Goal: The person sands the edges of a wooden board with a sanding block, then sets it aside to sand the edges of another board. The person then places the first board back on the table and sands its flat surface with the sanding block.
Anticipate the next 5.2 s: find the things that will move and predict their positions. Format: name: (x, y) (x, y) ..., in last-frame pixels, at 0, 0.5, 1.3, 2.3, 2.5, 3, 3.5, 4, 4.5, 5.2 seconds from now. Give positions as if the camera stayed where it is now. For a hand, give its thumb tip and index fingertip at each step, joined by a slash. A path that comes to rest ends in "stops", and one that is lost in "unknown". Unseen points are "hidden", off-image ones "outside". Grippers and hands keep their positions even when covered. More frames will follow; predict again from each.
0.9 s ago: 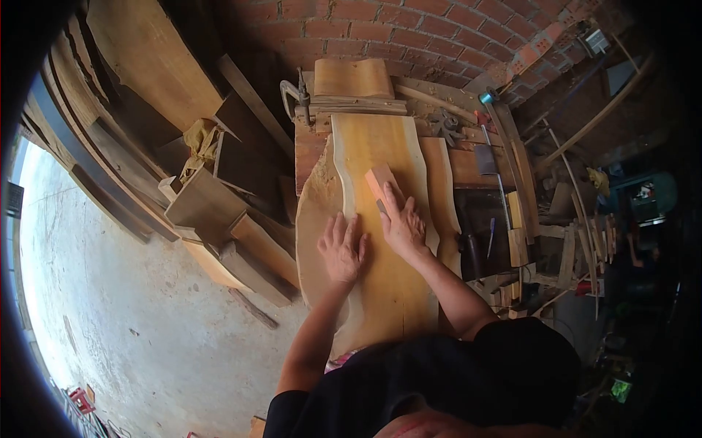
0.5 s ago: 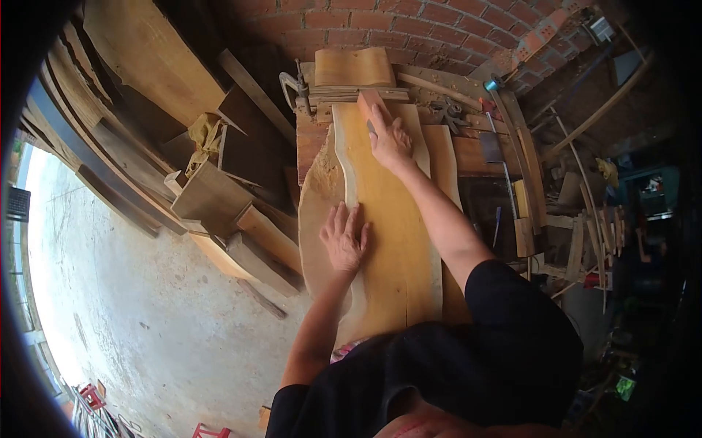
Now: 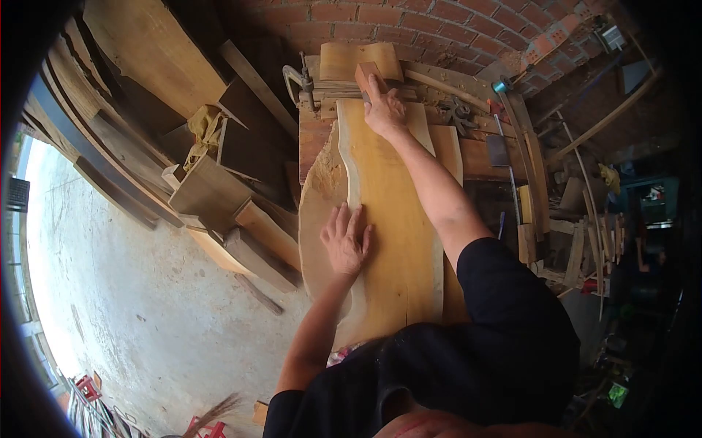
wooden sanding block: (371, 82) (369, 106) (352, 81) (393, 144) (395, 148) (401, 151) (406, 159) (404, 137) (400, 119) (406, 154)
left hand: (367, 227)/(358, 207) (368, 227)/(357, 207) (366, 228)/(357, 208) (367, 229)/(359, 210) (370, 216)/(360, 199) (417, 162)/(392, 132) (419, 167)/(414, 141) (418, 149)/(413, 126) (416, 133)/(412, 112) (420, 163)/(418, 139)
right hand: (370, 108)/(375, 78) (370, 134)/(375, 102) (352, 108)/(355, 77) (385, 167)/(399, 137) (384, 171)/(400, 142) (394, 177)/(404, 160) (405, 177)/(411, 161) (399, 162)/(409, 147) (397, 152)/(407, 138) (400, 181)/(411, 161)

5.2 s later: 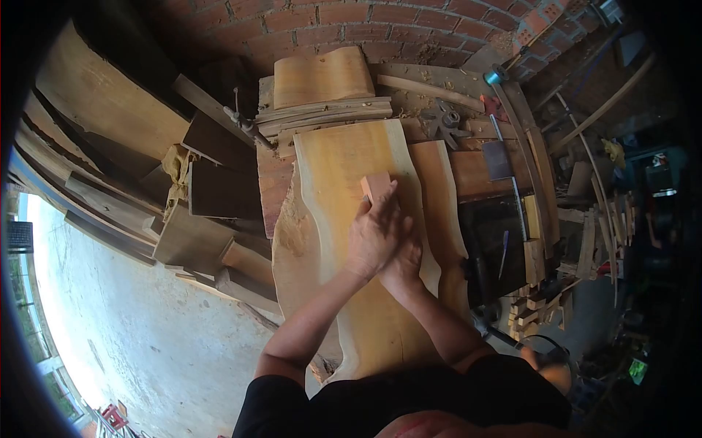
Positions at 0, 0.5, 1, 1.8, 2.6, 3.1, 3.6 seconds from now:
wooden sanding block: (380, 195) (368, 216) (364, 215) (334, 125) (359, 223) (357, 217) (352, 201)
left hand: (396, 207)/(392, 177) (387, 226)/(380, 194) (379, 222)/(371, 190) (355, 140)/(341, 118) (379, 234)/(356, 198) (377, 218)/(354, 181) (370, 208)/(347, 172)
right hand: (376, 226)/(388, 200) (369, 245)/(377, 217) (366, 247)/(372, 216) (336, 175)/(351, 150) (362, 256)/(366, 224) (361, 247)/(367, 217) (367, 225)/(371, 206)

